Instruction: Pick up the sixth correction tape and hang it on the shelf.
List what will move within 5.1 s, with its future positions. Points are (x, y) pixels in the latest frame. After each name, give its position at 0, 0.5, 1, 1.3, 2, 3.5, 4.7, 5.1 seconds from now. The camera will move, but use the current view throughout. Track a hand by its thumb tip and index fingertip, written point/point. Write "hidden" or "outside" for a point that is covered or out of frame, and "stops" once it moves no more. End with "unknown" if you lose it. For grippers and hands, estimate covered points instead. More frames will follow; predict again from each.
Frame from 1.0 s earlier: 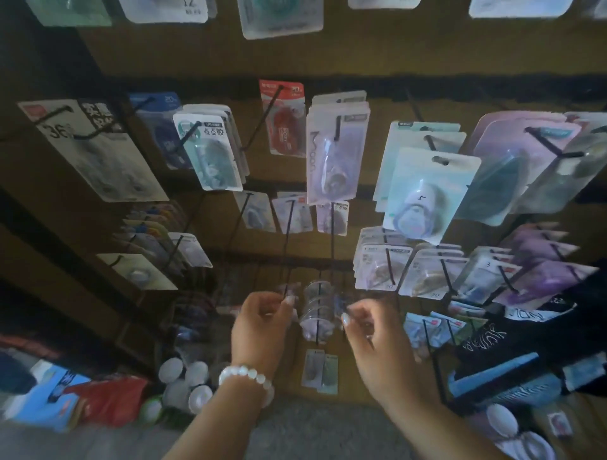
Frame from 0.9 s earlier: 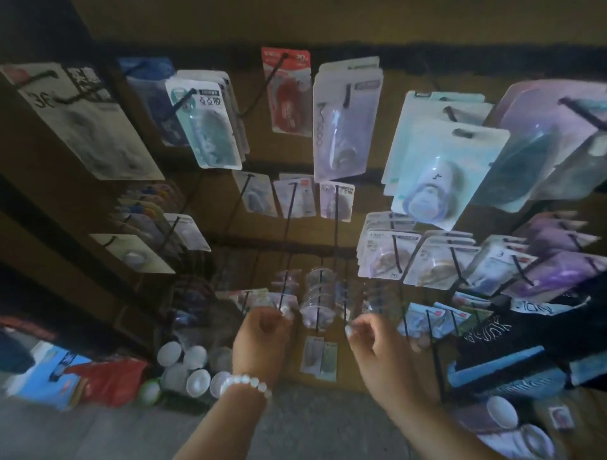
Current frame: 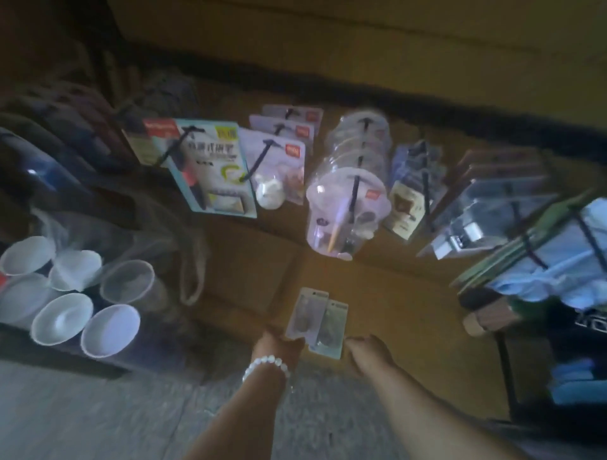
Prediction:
left hand: (304, 337)/(286, 331) (312, 319)/(290, 319) unknown
right hand: (344, 339)/(347, 348) (329, 321)/(338, 334) unknown

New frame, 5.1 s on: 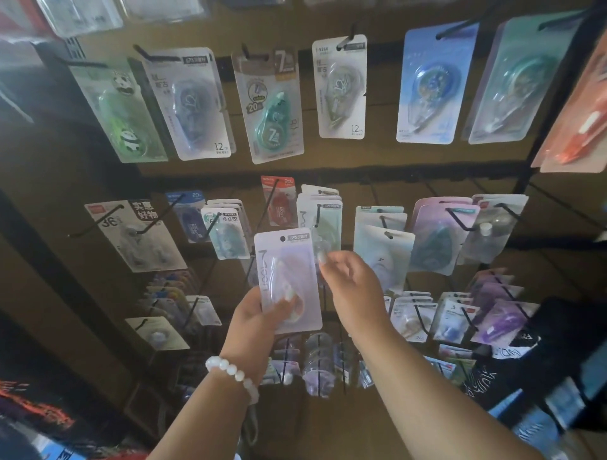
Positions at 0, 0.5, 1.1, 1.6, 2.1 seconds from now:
purple correction tape pack: (287, 281) (317, 266) (320, 262) (318, 237) (319, 234)
left hand: (296, 296)/(295, 284) (299, 252)/(305, 279) (303, 249)/(308, 273) (310, 230)/(299, 241) (312, 233)/(311, 250)
right hand: (322, 254)/(322, 253) (342, 245)/(342, 250) (349, 242)/(345, 245) (346, 230)/(344, 223) (338, 237)/(339, 231)

